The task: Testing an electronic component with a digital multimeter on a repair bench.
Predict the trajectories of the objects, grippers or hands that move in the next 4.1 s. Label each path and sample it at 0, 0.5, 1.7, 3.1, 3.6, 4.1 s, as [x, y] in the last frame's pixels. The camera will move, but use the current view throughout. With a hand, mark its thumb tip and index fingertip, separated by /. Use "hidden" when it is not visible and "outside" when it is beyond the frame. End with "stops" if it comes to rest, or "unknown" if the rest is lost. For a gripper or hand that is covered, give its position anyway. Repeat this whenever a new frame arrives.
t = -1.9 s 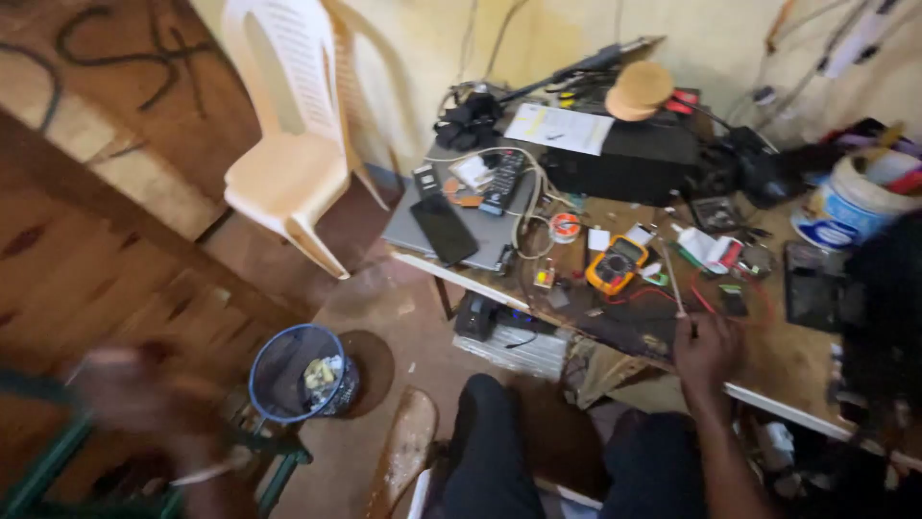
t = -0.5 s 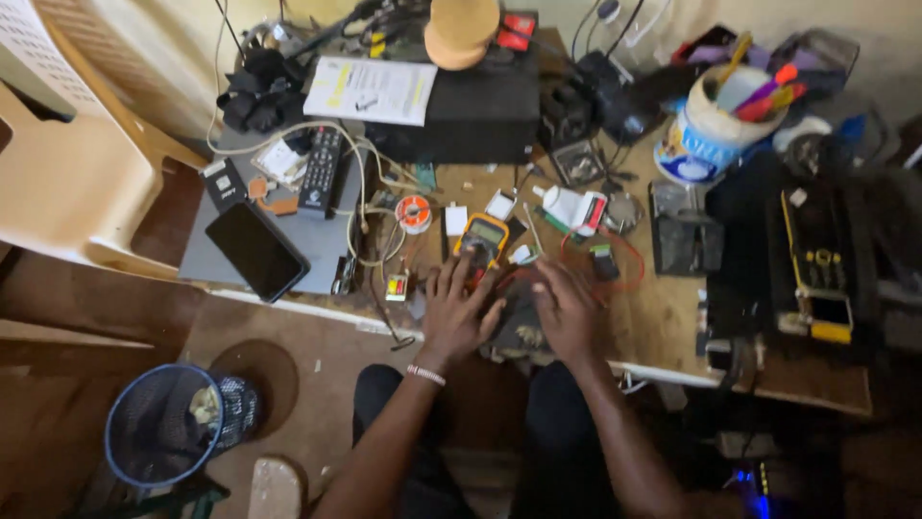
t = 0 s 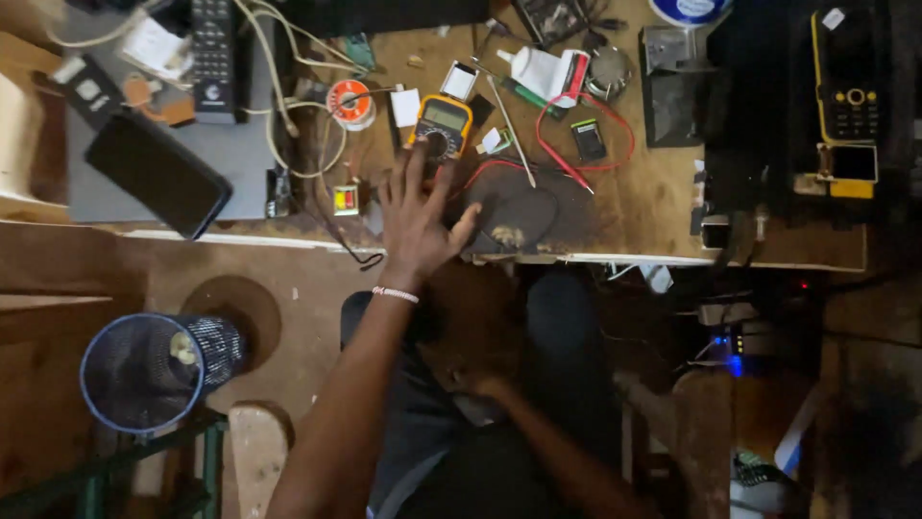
yellow digital multimeter: [439, 133] [444, 170] [441, 150] [432, 148] [433, 150] [439, 152]
black test probe with lead: hidden hidden hidden [530, 166] [588, 177] [530, 213]
thin metal rod: [510, 131] [510, 131] [505, 121] [546, 109] stops
left hand: [477, 203]/[453, 160] [480, 222]/[441, 164] [467, 202]/[444, 173] [490, 171]/[488, 137] [492, 157]/[493, 129] [518, 242]/[519, 235]
right hand: [454, 366]/[462, 363] [432, 270]/[438, 274] [519, 165]/[529, 145] [553, 167]/[548, 153] [569, 180]/[559, 162] [552, 197]/[546, 192]

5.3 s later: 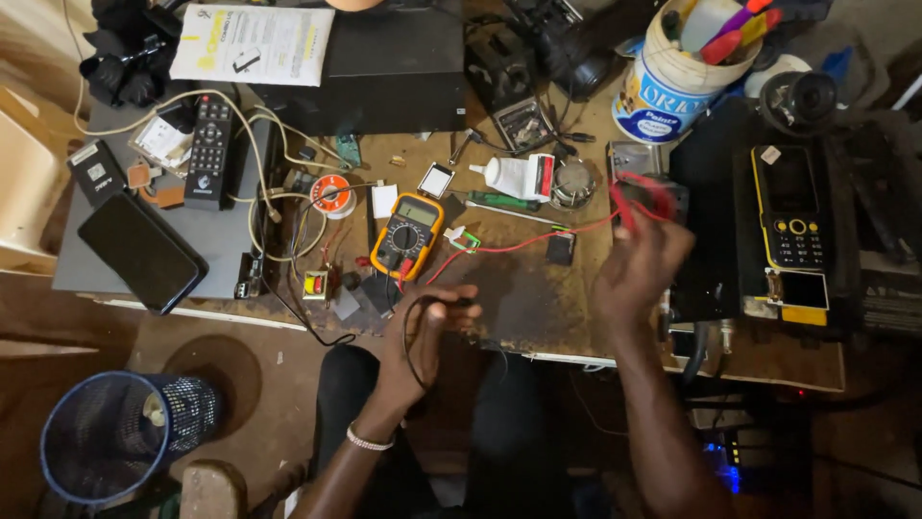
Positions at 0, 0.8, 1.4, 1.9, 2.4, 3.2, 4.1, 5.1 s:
red test probe with lead: [624, 209] [656, 352] [495, 246] [482, 236] [487, 240] [495, 258] [501, 287] [497, 287]
black test probe with lead: [452, 303] [442, 299] [436, 265] [428, 264] [433, 261] [423, 285] [427, 310] [421, 316]
small green circuit board with metal connector: [462, 238] [462, 238] [467, 241] [462, 242] [463, 248] [468, 273] [475, 301] [471, 306]
left hand: [436, 306]/[457, 297] [448, 304]/[465, 293] [447, 261]/[452, 247] [437, 255]/[445, 242] [444, 250]/[455, 237] [427, 287]/[454, 262] [440, 301]/[466, 284] [435, 310]/[464, 307]
right hand: [625, 232]/[630, 213] [642, 353]/[655, 340] [471, 258]/[473, 234] [470, 239]/[459, 228] [472, 238]/[469, 224] [482, 265]/[474, 258] [490, 293]/[482, 285] [486, 295]/[475, 287]

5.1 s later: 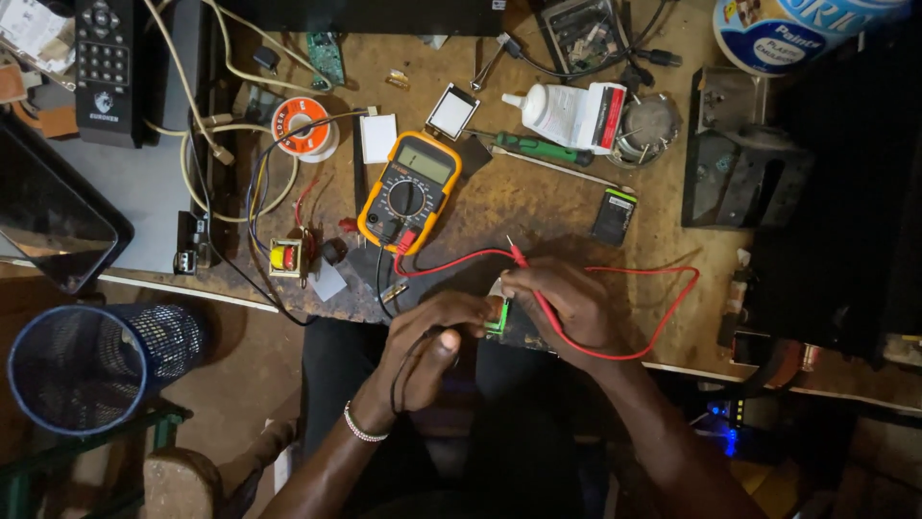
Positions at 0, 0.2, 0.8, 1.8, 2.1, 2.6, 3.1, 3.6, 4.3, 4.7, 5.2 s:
red test probe with lead: [533, 285] [532, 286] [532, 289] [545, 286] [587, 336] [557, 331] [553, 335] stops
black test probe with lead: [431, 334] [430, 335] [439, 345] [446, 353] [444, 352] [443, 352] [441, 348] [448, 350] [453, 352] stops
left hand: [452, 333]/[489, 318] [448, 334]/[486, 321] [463, 342]/[495, 328] [481, 344]/[502, 325] [476, 341]/[496, 321] [475, 339]/[500, 315] [469, 342]/[496, 314] [469, 351]/[493, 323] [477, 350]/[495, 329] [484, 341]/[493, 330] [484, 340]/[493, 330]
right hand: [515, 289]/[501, 278] [514, 289]/[501, 280] [513, 290]/[500, 282] [519, 298]/[516, 272] [568, 336]/[546, 316] [532, 332]/[521, 320] [525, 335]/[514, 323] stops

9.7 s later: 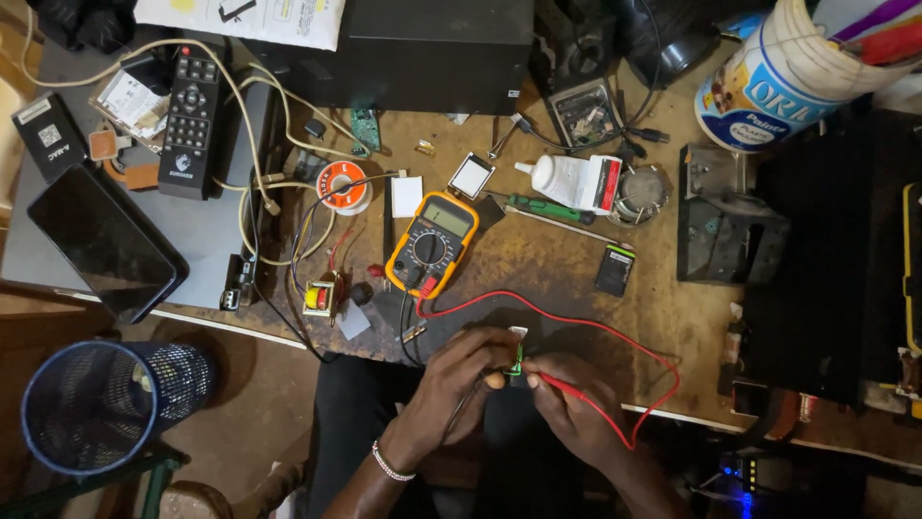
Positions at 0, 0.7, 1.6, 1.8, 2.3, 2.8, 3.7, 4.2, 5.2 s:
right hand: [537, 380]/[526, 366] [543, 379]/[535, 364] [534, 377]/[526, 365] [533, 378]/[527, 366] [533, 377]/[528, 365] [533, 377]/[526, 364] [532, 378]/[525, 365] [532, 377]/[525, 365] [544, 378]/[546, 370]

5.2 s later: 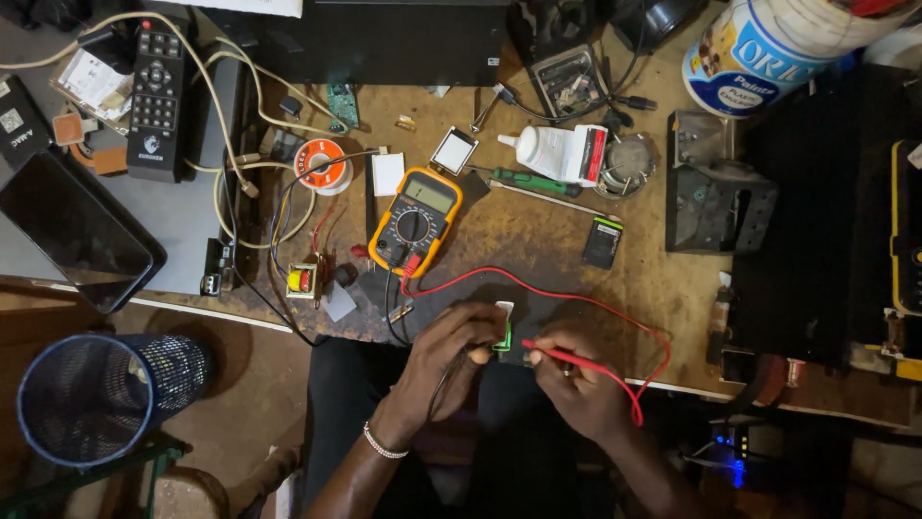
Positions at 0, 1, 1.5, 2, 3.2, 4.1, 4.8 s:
red test probe with lead: [568, 358] [551, 353] stops
right hand: [533, 354]/[535, 346] [523, 349]/[520, 338] stops

